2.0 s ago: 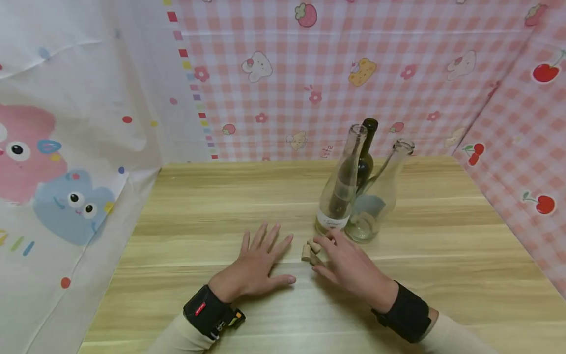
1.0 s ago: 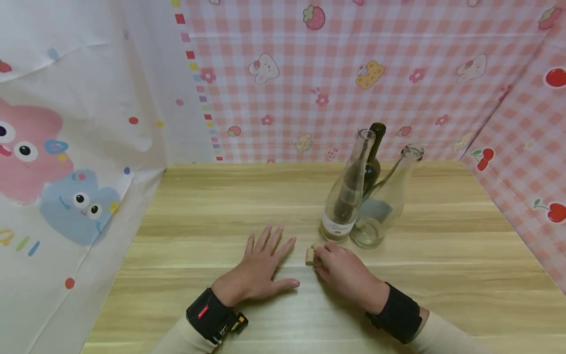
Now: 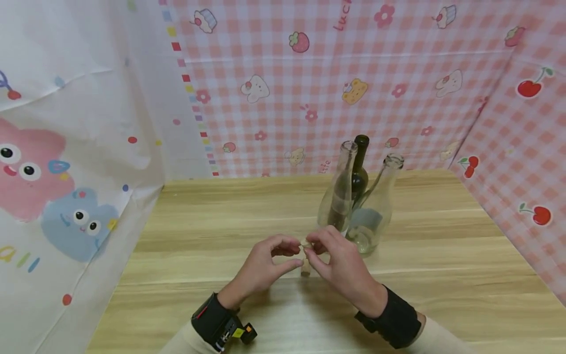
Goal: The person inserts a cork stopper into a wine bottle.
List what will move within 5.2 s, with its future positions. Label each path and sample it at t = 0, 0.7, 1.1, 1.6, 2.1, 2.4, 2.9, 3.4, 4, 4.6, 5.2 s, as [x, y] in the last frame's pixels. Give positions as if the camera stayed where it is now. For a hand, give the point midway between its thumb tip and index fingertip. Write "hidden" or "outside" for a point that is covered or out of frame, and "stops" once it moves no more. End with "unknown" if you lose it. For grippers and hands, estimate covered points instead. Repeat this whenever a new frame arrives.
left hand: [300, 250] [302, 246] [302, 246] [299, 249] [297, 253] [298, 253] [300, 255] [307, 242] [332, 179] [348, 173] [348, 181]
right hand: [305, 243] [302, 242] [303, 243] [300, 246] [299, 253] [299, 255] [302, 259] [308, 254] [315, 257] [318, 258] [323, 251]

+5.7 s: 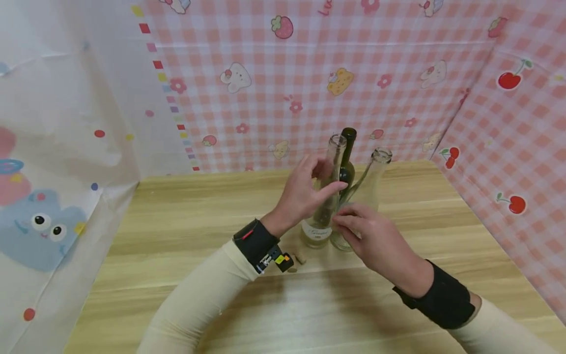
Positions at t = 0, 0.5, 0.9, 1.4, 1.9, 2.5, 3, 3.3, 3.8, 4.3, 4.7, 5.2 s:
tan cork stopper: hidden hidden [353, 177] [354, 154] [352, 138] [338, 134] [335, 138] [335, 140] [334, 140] [336, 136] stops
right hand: [330, 224] [345, 196] [348, 174] [347, 150] [343, 134] [329, 128] [326, 137] [325, 139] [325, 139] [325, 128] stops

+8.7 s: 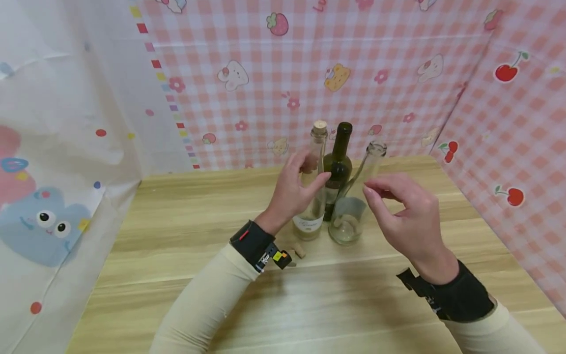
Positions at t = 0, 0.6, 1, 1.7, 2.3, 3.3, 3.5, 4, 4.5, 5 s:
clear glass bottle with white label: [311, 187] [304, 186] [297, 185] [287, 183] [278, 183] [262, 183] [262, 183] [256, 183] [246, 183] [239, 183]
tan cork stopper: [319, 127] [311, 125] [302, 124] [290, 123] [278, 123] [257, 122] [256, 122] [249, 122] [236, 122] [226, 123]
left hand: [322, 168] [315, 168] [306, 166] [296, 164] [287, 164] [269, 164] [268, 164] [262, 163] [252, 163] [244, 163]
right hand: [361, 190] [349, 204] [340, 210] [338, 215] [336, 216] [332, 216] stops

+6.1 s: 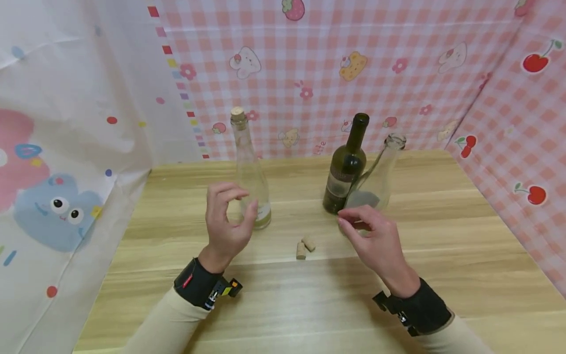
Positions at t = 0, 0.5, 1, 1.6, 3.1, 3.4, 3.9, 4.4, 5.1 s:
tan cork stopper: [309, 244] [309, 244] [309, 244] [308, 243] [304, 217] [307, 213] [307, 216] [308, 217] [309, 223]
left hand: [251, 194] [281, 217] [287, 219] [287, 218] [298, 217] stops
right hand: [335, 218] [324, 225] [316, 231] [304, 232] [304, 210] [305, 211] [307, 213] [310, 213] [311, 223]

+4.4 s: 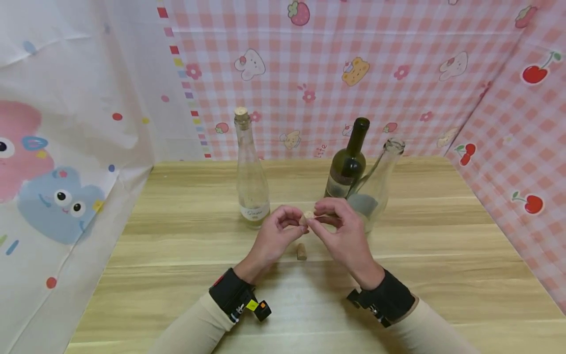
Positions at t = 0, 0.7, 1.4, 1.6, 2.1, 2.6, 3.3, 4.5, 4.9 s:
tan cork stopper: [307, 217] [307, 223] [308, 225] [307, 226] [314, 222] [324, 230] [325, 232] stops
left hand: [303, 220] [301, 220] [303, 222] [303, 223] [308, 218] [314, 195] [329, 167] [351, 153] [354, 151]
right hand: [309, 214] [309, 223] [307, 226] [307, 226] [316, 224] [324, 229] [324, 231] [327, 231] [329, 231]

